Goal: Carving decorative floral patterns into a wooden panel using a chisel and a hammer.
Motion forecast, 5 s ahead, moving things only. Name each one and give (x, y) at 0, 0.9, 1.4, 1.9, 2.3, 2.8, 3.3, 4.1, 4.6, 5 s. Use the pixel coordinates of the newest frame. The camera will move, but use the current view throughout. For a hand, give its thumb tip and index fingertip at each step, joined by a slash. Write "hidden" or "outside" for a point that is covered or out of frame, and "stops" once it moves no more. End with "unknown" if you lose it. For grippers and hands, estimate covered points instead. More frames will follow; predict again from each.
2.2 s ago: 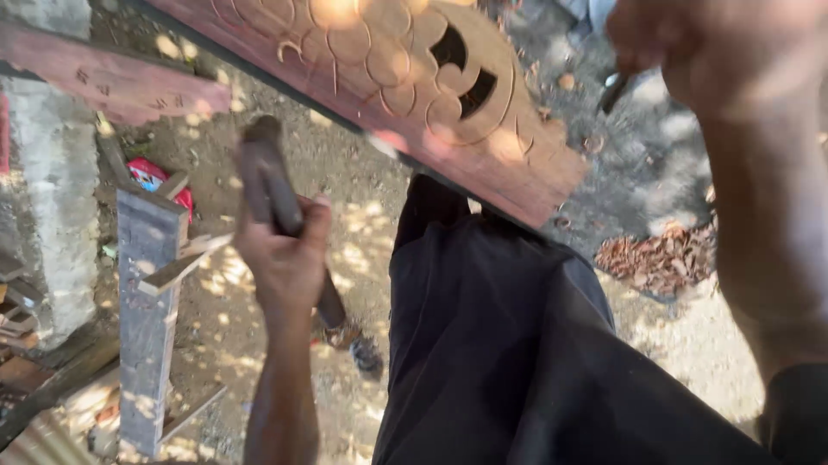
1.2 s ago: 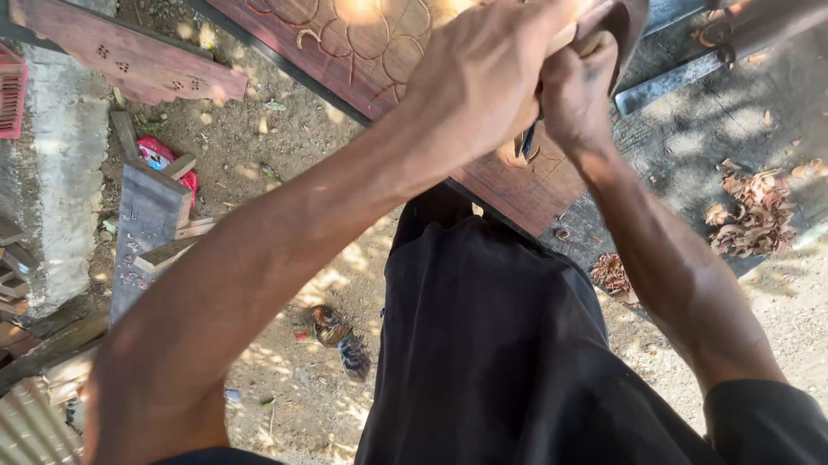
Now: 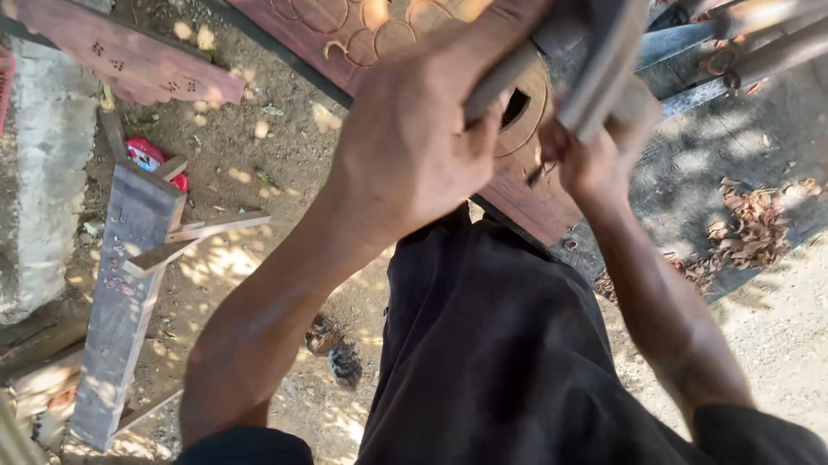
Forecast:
claw hammer: (576, 45) (527, 48) (505, 90) (353, 89) (416, 179) (350, 168) (621, 132) (662, 117) (532, 104) (380, 72)
wooden-handled chisel: (582, 139) (563, 116) (516, 144) (477, 138) (472, 183) (629, 120) (615, 142) (600, 163) (586, 172) (492, 102)
left hand: (498, 99)/outside (488, 76)/(498, 29) (463, 126)/(515, 30) (401, 147)/(393, 102) (397, 200)/(380, 139) (383, 203)/(332, 119) (577, 153)/(611, 63) (618, 123)/(662, 65) (466, 149)/(523, 71) (376, 123)/(331, 19)
right hand: (566, 87)/(566, 113) (543, 76)/(546, 91) (506, 97)/(499, 94) (435, 139)/(446, 141) (435, 193)/(453, 183) (571, 118)/(581, 114) (578, 101)/(580, 109) (586, 125)/(586, 120) (553, 136)/(554, 147) (463, 55)/(470, 75)

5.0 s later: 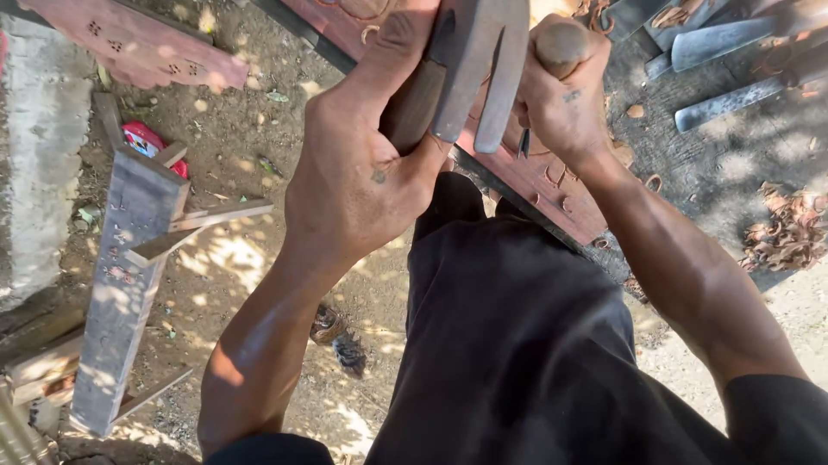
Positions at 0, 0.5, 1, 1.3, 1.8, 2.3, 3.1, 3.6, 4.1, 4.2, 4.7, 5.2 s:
claw hammer: (459, 65) (509, 23) (501, 51) (453, 109) (323, 156) (411, 187) (344, 226) (370, 250) (416, 257) (389, 268) (404, 196) (541, 124)
wooden-handled chisel: (543, 90) (537, 100) (515, 114) (491, 125) (475, 146) (481, 171) (498, 179) (499, 197) (503, 206) (500, 203) (620, 168) (657, 140)
left hand: (441, 120)/(419, 5) (510, 34)/(501, 12) (457, 85)/outside (428, 145)/(423, 92) (386, 181)/(356, 141) (423, 202)/(389, 140) (394, 222)/(375, 207) (401, 252)/(378, 228) (439, 267)/(380, 229) (429, 263)/(391, 245) (444, 212)/(396, 169) (573, 166)/(546, 30)
right hand: (514, 39)/(520, 61) (512, 53)/(517, 70) (491, 75)/(487, 87) (456, 126)/(461, 118) (426, 168)/(450, 159) (438, 187)/(435, 151) (458, 181)/(467, 156) (455, 216)/(457, 197) (469, 229)/(464, 208) (468, 231)/(461, 210) (561, 170)/(605, 110) (614, 122)/(679, 81)

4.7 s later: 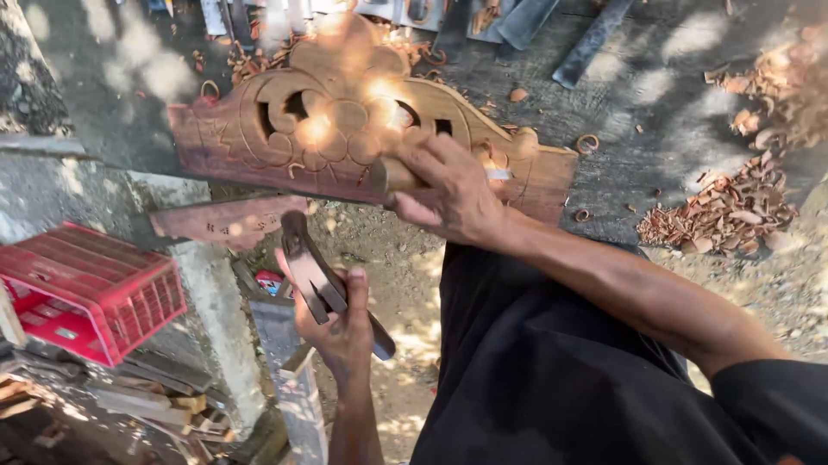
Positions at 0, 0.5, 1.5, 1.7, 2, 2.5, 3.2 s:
claw hammer: (321, 278) (288, 227) (354, 186) (255, 204) (298, 220) (385, 216) (374, 261)
wooden-handled chisel: (437, 176) (451, 138) (440, 141) (441, 140) (443, 150) (449, 168) (455, 181)
left hand: (353, 272)/(312, 261) (348, 224)/(249, 186) (333, 176)/(329, 181) (325, 190)/(310, 187) (349, 230)/(343, 213) (403, 227)/(344, 193) (411, 256)/(372, 235)
right hand: (395, 205)/(387, 154) (408, 150)/(423, 99) (395, 160)/(399, 113) (395, 169)/(398, 125) (400, 182)/(399, 136) (408, 201)/(400, 160) (432, 223)/(411, 188)

